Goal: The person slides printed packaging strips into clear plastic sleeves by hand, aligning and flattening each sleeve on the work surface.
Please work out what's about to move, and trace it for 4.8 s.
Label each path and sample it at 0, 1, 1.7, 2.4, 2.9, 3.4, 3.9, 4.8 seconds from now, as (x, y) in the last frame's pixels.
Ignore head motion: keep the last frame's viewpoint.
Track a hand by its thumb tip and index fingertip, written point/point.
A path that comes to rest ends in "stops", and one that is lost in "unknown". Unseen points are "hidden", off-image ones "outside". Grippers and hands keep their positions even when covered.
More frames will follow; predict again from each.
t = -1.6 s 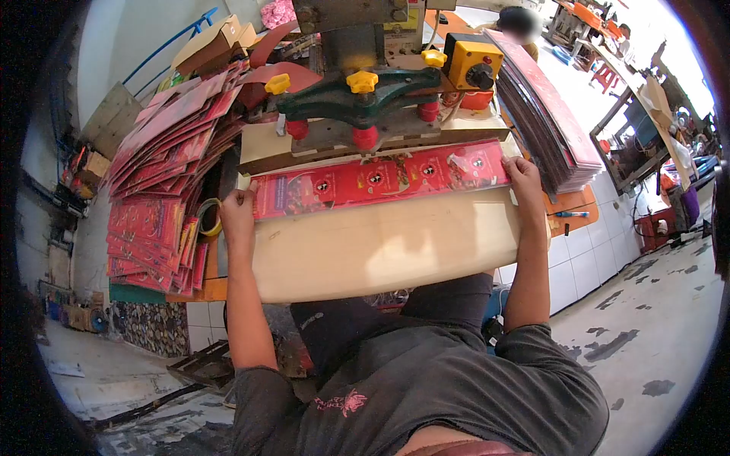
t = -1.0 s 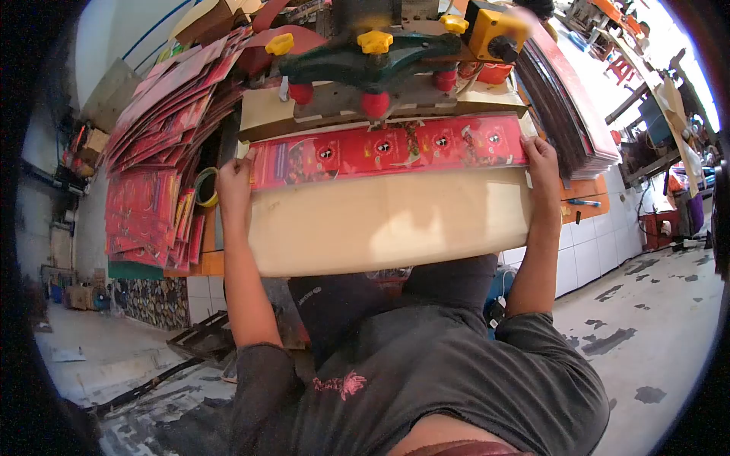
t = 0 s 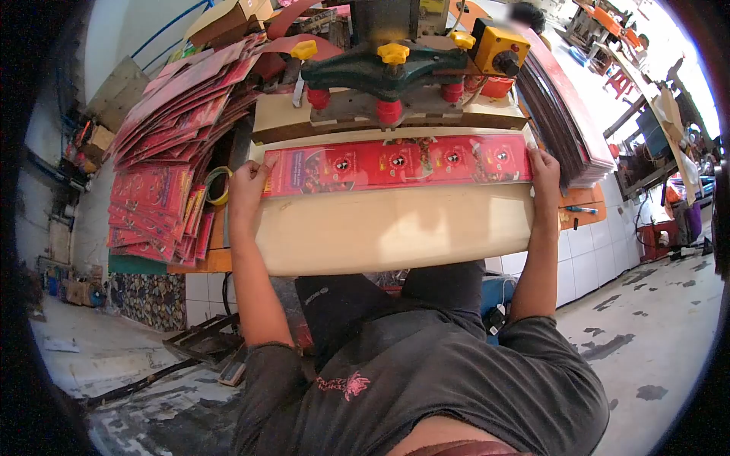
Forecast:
red printed packaging strip in clear plastic sleeve: (399, 163) (398, 165) (395, 167) (388, 200) (399, 200) (401, 199) (401, 199) (394, 200)
left hand: (272, 160)/(261, 175) (278, 157)/(262, 178) (268, 161)/(260, 176) (251, 211)/(256, 217) (273, 212)/(277, 207) (274, 206)/(281, 207) (272, 207)/(280, 206) (278, 207)/(284, 203)
right hand: (530, 146)/(522, 154) (529, 143)/(530, 162) (528, 145)/(530, 161) (431, 167)/(434, 161) (273, 215)/(261, 201) (282, 200)/(285, 193) (281, 200)/(284, 194) (288, 192)/(289, 189)

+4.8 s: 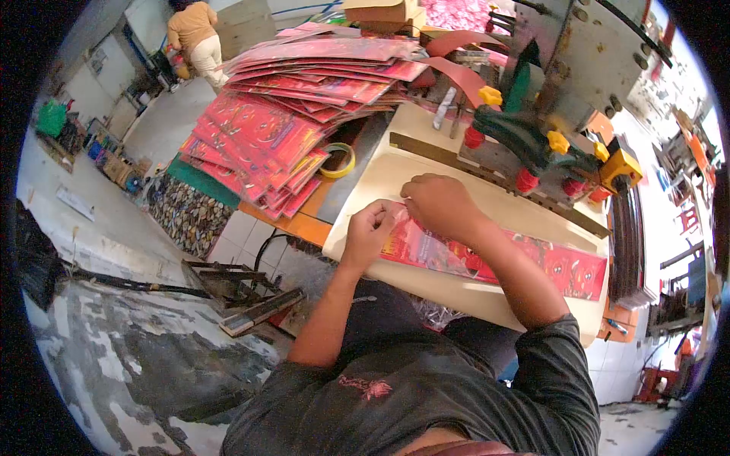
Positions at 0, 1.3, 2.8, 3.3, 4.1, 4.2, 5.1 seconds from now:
red printed packaging strip in clear plastic sleeve: (497, 254) (489, 251) (490, 250) (493, 252) (490, 253) (491, 253) (469, 243)
left hand: (399, 211)/(402, 210) (400, 212)/(398, 206) (397, 213)/(397, 205) (399, 211)/(397, 214) (401, 208)/(399, 222) (399, 209)/(400, 215) (372, 225)/(376, 232)
right hand: (413, 203)/(414, 200) (402, 207)/(416, 198) (402, 195)/(408, 192) (399, 198)/(406, 195) (402, 187)/(406, 193) (402, 185)/(407, 193) (442, 234)/(448, 241)

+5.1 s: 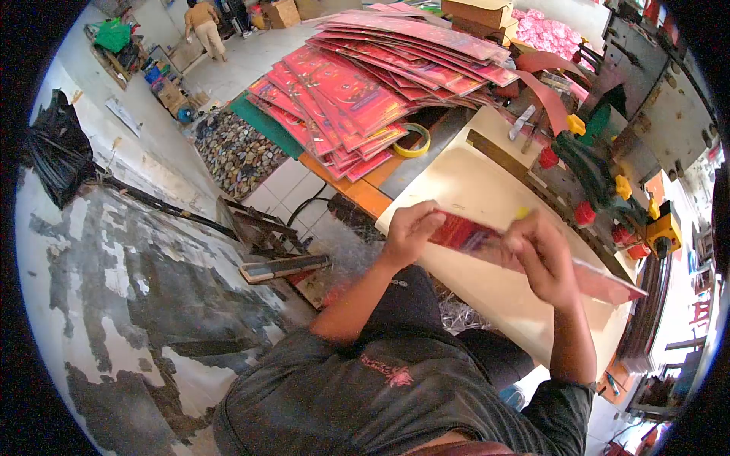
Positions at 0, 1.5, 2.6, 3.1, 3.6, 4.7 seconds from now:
red printed packaging strip in clear plastic sleeve: (527, 255) (469, 276) (531, 268) (535, 274) (541, 275) (442, 256)
left hand: (438, 211)/(438, 219) (354, 201)/(355, 219) (247, 453)/outside (274, 351)/outside (513, 271)/(529, 244) (358, 203)/(347, 196)
right hand: (511, 237)/(513, 246) (519, 314)/(536, 292) (571, 299)/(577, 295) (559, 294)/(565, 289) (551, 281)/(557, 276) (659, 402)/(657, 396)

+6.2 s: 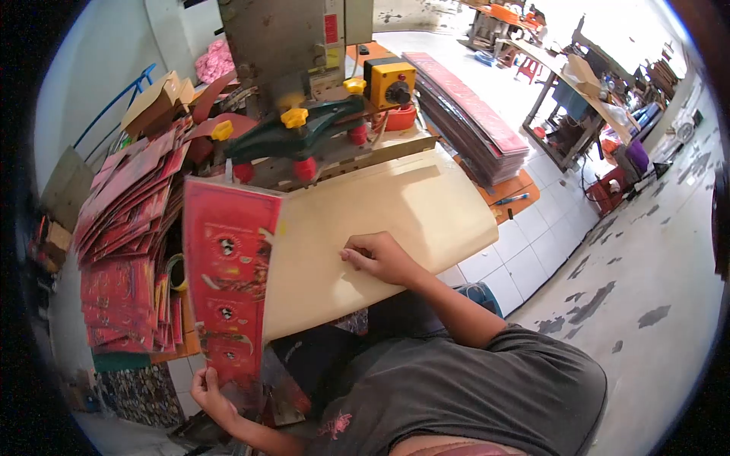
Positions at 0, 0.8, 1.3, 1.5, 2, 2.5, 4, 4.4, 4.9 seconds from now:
red printed packaging strip in clear plastic sleeve: (232, 279) (168, 360) (159, 367) (195, 348) (230, 296) (253, 272) (323, 301) stops
left hand: (208, 365)/(211, 373) (182, 362)/(190, 359) (175, 366)/(180, 360) (180, 358)/(180, 346) (213, 325)/(201, 307) (241, 302)/(228, 287) (184, 319)/(190, 322) (183, 316)/(188, 314) (183, 314)/(189, 310)
right hand: (345, 254)/(350, 257) (348, 253)/(353, 257) (345, 254)/(347, 256) (346, 255)/(352, 258) (380, 219)/(348, 254) (380, 221)/(362, 220) (482, 188)/(473, 192) (492, 196)/(480, 196) (497, 207)/(480, 203)

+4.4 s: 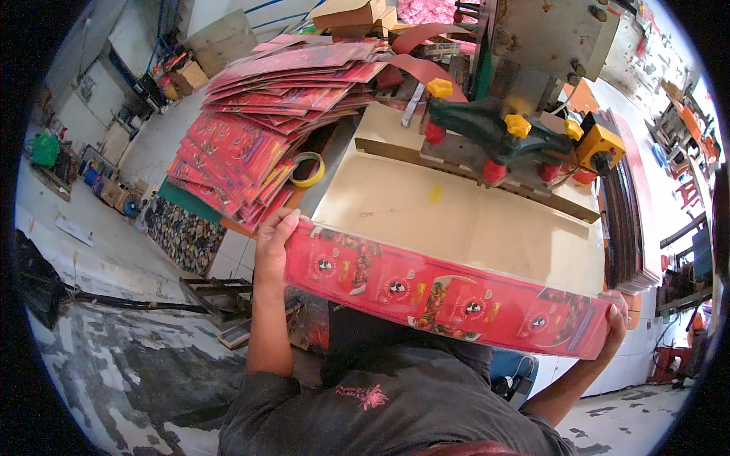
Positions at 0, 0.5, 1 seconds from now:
right hand: (616, 305)/(606, 297) (613, 317)/(602, 302) (607, 324)/(597, 316)

